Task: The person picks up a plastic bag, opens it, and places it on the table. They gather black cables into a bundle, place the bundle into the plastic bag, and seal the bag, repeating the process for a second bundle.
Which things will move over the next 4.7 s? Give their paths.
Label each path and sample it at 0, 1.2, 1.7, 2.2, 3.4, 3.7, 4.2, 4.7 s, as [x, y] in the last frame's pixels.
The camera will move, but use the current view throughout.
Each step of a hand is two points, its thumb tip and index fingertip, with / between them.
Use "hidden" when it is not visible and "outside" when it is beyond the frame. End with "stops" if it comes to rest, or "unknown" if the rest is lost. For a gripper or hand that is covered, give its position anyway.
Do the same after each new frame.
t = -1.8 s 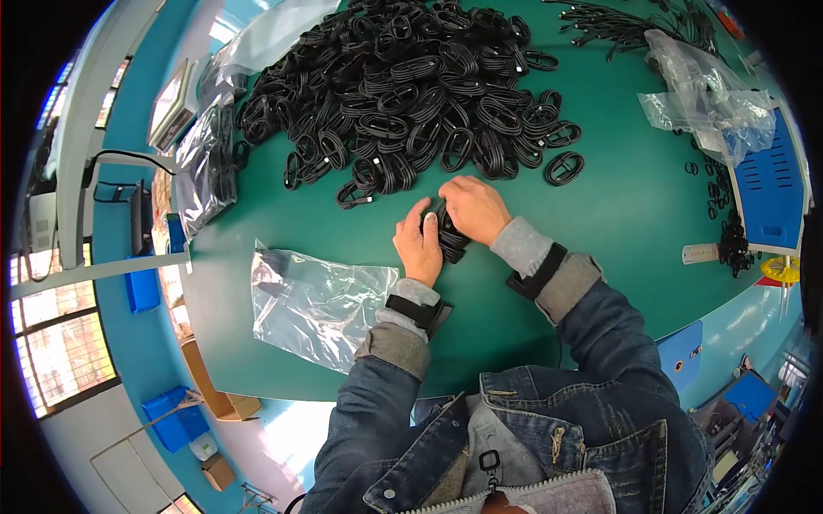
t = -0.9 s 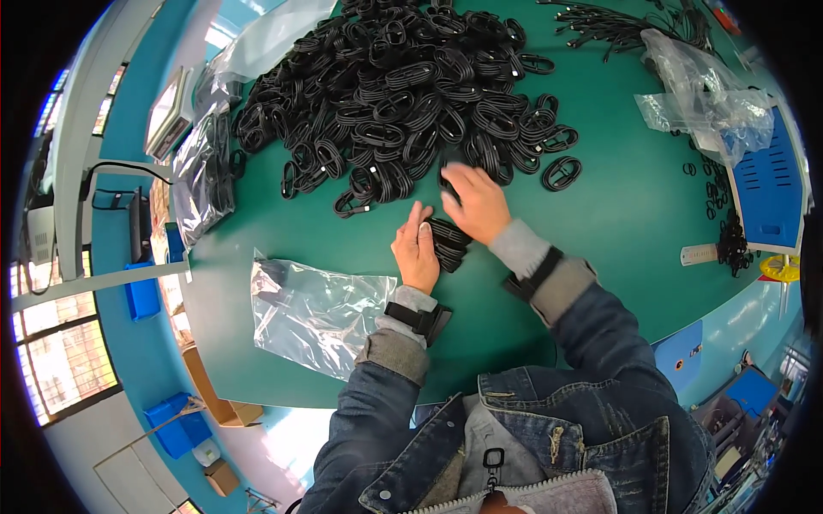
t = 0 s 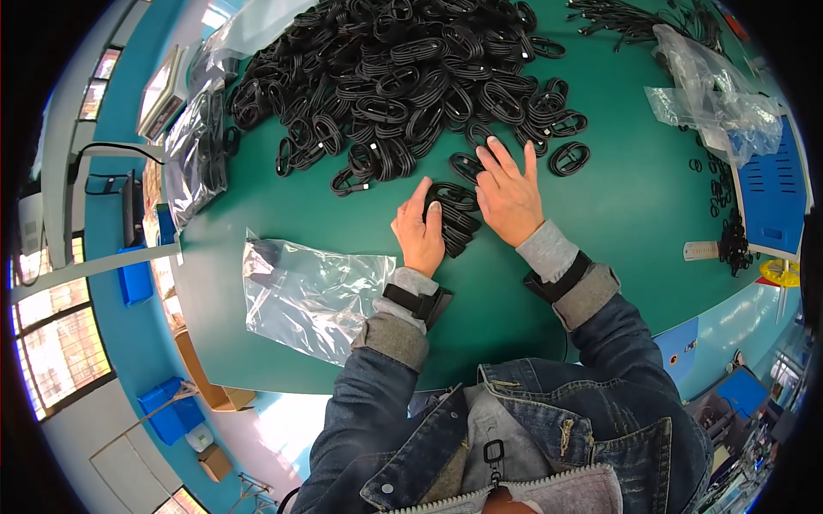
clear plastic bag: [312, 296] [312, 296] [312, 296] [312, 296] [305, 300] [265, 331] [284, 310] [292, 304]
bundle of coiled black cables: [453, 216] [451, 219] [456, 222] [460, 210] [395, 352] [335, 328] [356, 312] [364, 305]
left hand: [434, 207]/[429, 185] [431, 205]/[432, 187] [451, 208]/[445, 172] [453, 201]/[447, 175] [375, 346]/[365, 341] [354, 364]/[346, 362] [346, 356]/[319, 352] [361, 354]/[329, 344]
right hand: [485, 183]/[485, 172] [457, 215]/[460, 173] [466, 254]/[453, 183] [461, 238]/[465, 179] [406, 368]/[390, 325] [352, 335]/[325, 302] [366, 331]/[350, 284] [371, 329]/[362, 278]

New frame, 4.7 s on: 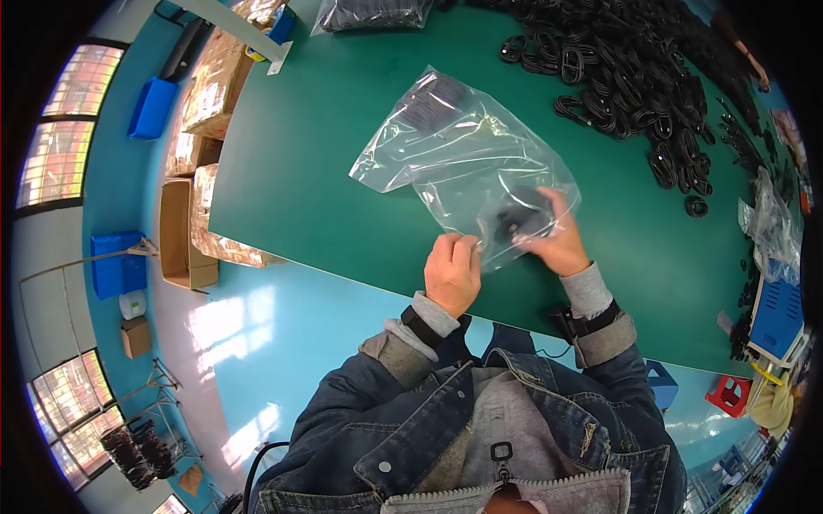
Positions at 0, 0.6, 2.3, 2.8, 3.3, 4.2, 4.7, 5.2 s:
clear plastic bag: [465, 167] [465, 163] [439, 177] [435, 175] [427, 175] [421, 176] stops
bundle of coiled black cables: [523, 216] [516, 203] [385, 160] [378, 158] [367, 160] stops
left hand: [490, 264]/[468, 235] [458, 256]/[461, 233] [494, 293]/[492, 289] [493, 292]/[490, 289] [494, 295]/[491, 291] [490, 297]/[486, 292] stops
right hand: [518, 242]/[535, 190] [525, 220]/[550, 179] [406, 152]/[402, 121] [408, 161]/[402, 138] [366, 192]/[383, 187] [385, 166]/[394, 143] [387, 164]/[399, 145] [394, 157]/[403, 143]

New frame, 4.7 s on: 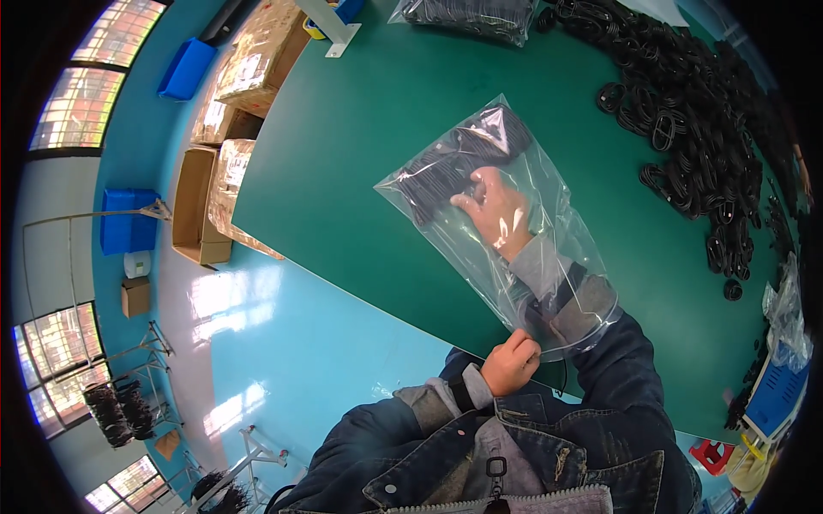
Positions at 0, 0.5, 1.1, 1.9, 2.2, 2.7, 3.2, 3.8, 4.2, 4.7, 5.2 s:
clear plastic bag: [502, 225] [499, 225] [496, 225] [499, 222] [510, 226] [496, 234] [601, 267] stops
bundle of coiled black cables: hidden hidden hidden hidden hidden [724, 261] [713, 262] [706, 298] [707, 298] [695, 297] [705, 299]
left hand: [535, 355]/[534, 354] [534, 356]/[533, 352] [533, 355]/[533, 353] [531, 355]/[530, 353] [507, 347]/[506, 346] [473, 355]/[470, 349] [696, 248]/[694, 226] [697, 267]/[691, 265] [694, 254]/[680, 251] [680, 262]/[677, 265] [685, 270]/[683, 266]
right hand: [459, 195]/[475, 177] [468, 189]/[481, 176] [466, 191]/[472, 176] [445, 225]/[438, 213] [427, 220]/[428, 217] [657, 308]/[670, 294] [690, 276]/[701, 267] [709, 290]/[716, 280] [692, 299]/[696, 286] [706, 260]/[710, 248] [697, 293]/[696, 287]

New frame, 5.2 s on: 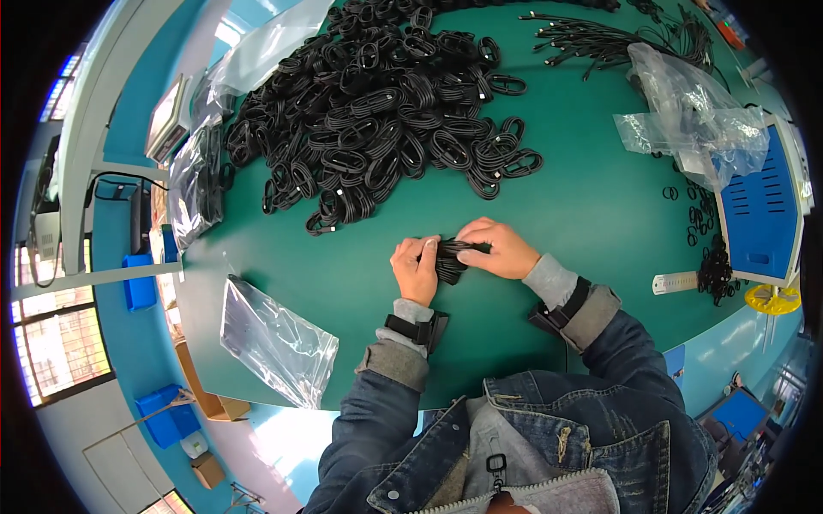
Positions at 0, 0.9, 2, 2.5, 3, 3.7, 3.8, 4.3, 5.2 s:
bundle of coiled black cables: [449, 261] [453, 261] [455, 256] [457, 252] [457, 262] [456, 259] [459, 258] [456, 255] [464, 250]
left hand: [431, 243]/[435, 238] [435, 242]/[438, 237] [438, 242]/[441, 237] [438, 240]/[441, 234] [437, 247]/[430, 227] [435, 238]/[434, 221] [436, 238]/[438, 222] [436, 232]/[431, 215] [453, 245]/[447, 218]
right hand: [471, 246]/[461, 245] [508, 191]/[497, 174] [488, 201]/[487, 171] [487, 246]/[473, 229] [476, 245]/[456, 209] [463, 239]/[454, 226] [464, 239]/[456, 228] [466, 227]/[456, 226] [458, 257]/[466, 218]

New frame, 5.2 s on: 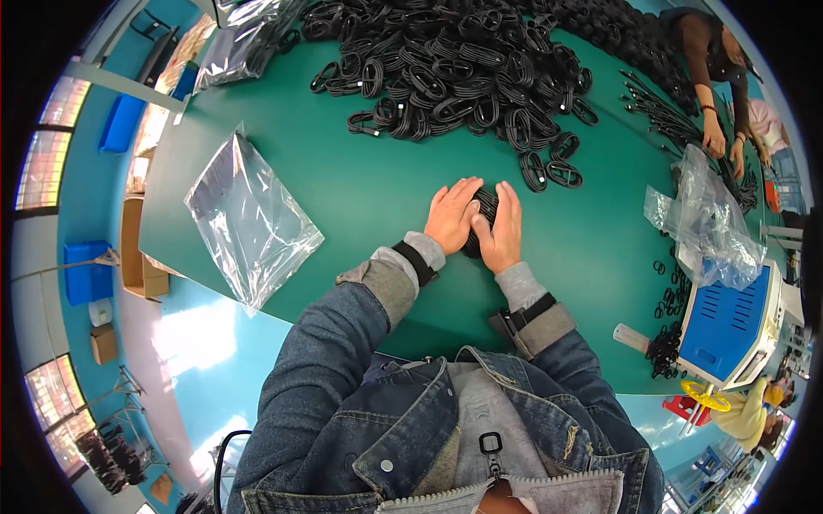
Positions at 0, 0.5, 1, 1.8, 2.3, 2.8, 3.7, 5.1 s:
clear plastic bag: [251, 221] [251, 221] [251, 216] [244, 210] [263, 205] [260, 206] [255, 211] [246, 212]
bundle of coiled black cables: [481, 216] [480, 221] [446, 239] [256, 206] [265, 176] [274, 173] [255, 177] [244, 175]
left hand: [474, 206]/[478, 182] [480, 210]/[483, 185] [307, 277]/[290, 248] [263, 290]/[258, 279] [264, 293]/[271, 298] [275, 296]/[278, 313] [265, 292]/[271, 308] [357, 175]/[373, 182]
right hand: [476, 218]/[499, 189] [465, 242]/[497, 194] [432, 263]/[453, 226] [253, 228]/[259, 184] [258, 197]/[274, 154] [266, 226]/[273, 211] [269, 218]/[263, 197] [375, 230]/[386, 204]

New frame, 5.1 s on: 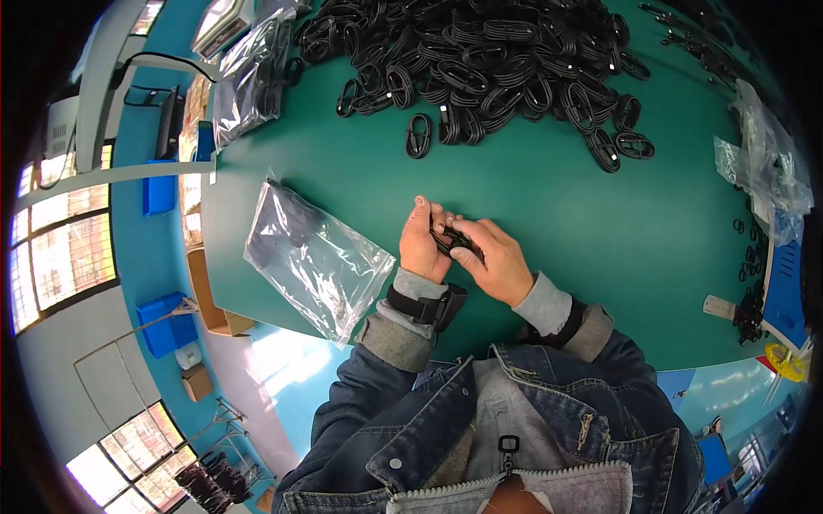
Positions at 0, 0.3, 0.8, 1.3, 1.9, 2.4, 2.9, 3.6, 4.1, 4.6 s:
bundle of coiled black cables: [457, 242] [450, 221] [434, 212] [432, 208] [431, 209] [437, 219] [440, 215] [451, 211] [438, 212] [430, 203]
left hand: [419, 199]/[438, 200] [425, 197]/[439, 208] [412, 192]/[418, 199] [412, 199]/[410, 182] [411, 198]/[412, 180] [419, 204]/[423, 193] [423, 207]/[421, 182] [431, 200]/[433, 186] [422, 205]/[419, 182] [425, 204]/[414, 178]
right hand: [453, 255]/[458, 224] [454, 237]/[452, 220] [421, 142]/[418, 130] [441, 214]/[441, 190] [445, 200]/[446, 188] [461, 152]/[471, 143] [461, 211]/[453, 202] [474, 112]/[476, 98] [462, 198]/[460, 191] [447, 191]/[446, 172]

